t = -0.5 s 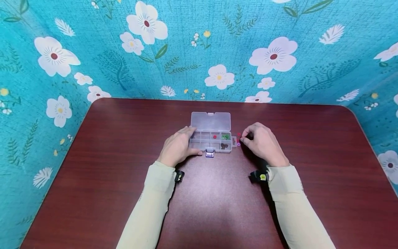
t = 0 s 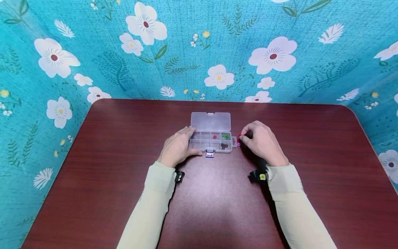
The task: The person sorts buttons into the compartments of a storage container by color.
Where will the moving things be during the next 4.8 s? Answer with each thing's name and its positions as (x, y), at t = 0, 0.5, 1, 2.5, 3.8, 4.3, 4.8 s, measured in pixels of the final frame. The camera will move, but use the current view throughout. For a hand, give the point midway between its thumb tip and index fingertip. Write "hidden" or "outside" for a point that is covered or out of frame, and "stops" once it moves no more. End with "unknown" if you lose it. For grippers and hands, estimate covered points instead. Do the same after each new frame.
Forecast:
small red button: (239, 136) (237, 137) (230, 136) (215, 135) stops
right hand: (246, 137) (243, 137) (236, 137) (220, 136) (222, 135) (227, 134) (236, 130)

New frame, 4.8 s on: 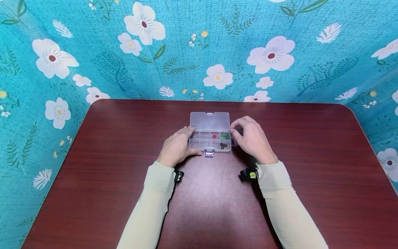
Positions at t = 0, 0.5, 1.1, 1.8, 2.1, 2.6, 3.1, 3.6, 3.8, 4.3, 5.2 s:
right hand: (235, 130) (241, 130) (243, 133) (243, 134) (243, 134) (243, 134) (244, 135) (244, 136) (244, 136) (244, 134) (240, 132)

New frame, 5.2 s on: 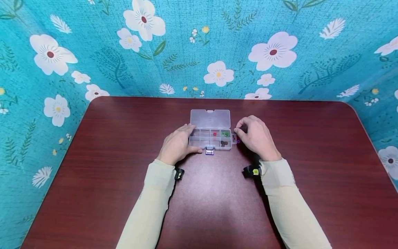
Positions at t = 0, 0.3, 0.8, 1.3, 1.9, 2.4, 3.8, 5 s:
small red button: (235, 129) (231, 128) (226, 128) (225, 131) (219, 133) stops
right hand: (241, 130) (238, 130) (232, 129) (229, 133) (224, 134) (222, 135) (229, 132) (242, 126)

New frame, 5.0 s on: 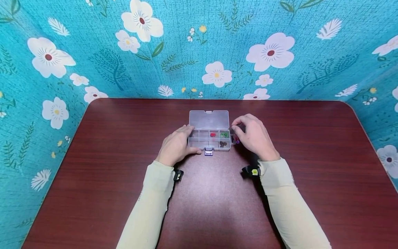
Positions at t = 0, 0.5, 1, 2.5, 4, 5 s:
right hand: (237, 127) (242, 127) (241, 132) (241, 135) (242, 136) (243, 131)

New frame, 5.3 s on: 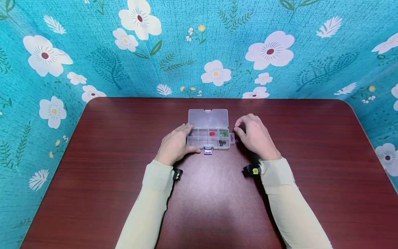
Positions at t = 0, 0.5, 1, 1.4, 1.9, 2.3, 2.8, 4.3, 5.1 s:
small red button: (234, 128) (231, 127) (228, 127) (222, 129) (218, 131) (216, 132) (216, 133) stops
right hand: (241, 129) (237, 128) (233, 128) (227, 130) (223, 132) (221, 133) (221, 133) (233, 127) (253, 131)

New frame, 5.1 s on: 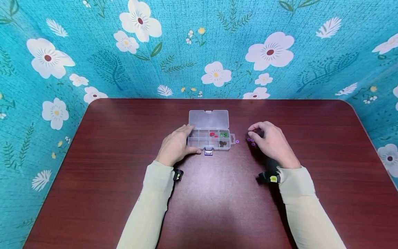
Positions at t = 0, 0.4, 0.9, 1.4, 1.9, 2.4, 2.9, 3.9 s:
small purple button: (253, 144) (253, 144) (252, 143) (252, 144) (253, 144) (254, 145) (253, 145) (244, 140)
right hand: (253, 132) (256, 138) (257, 143) (258, 144) (259, 145) (260, 146) (258, 145) (250, 141)

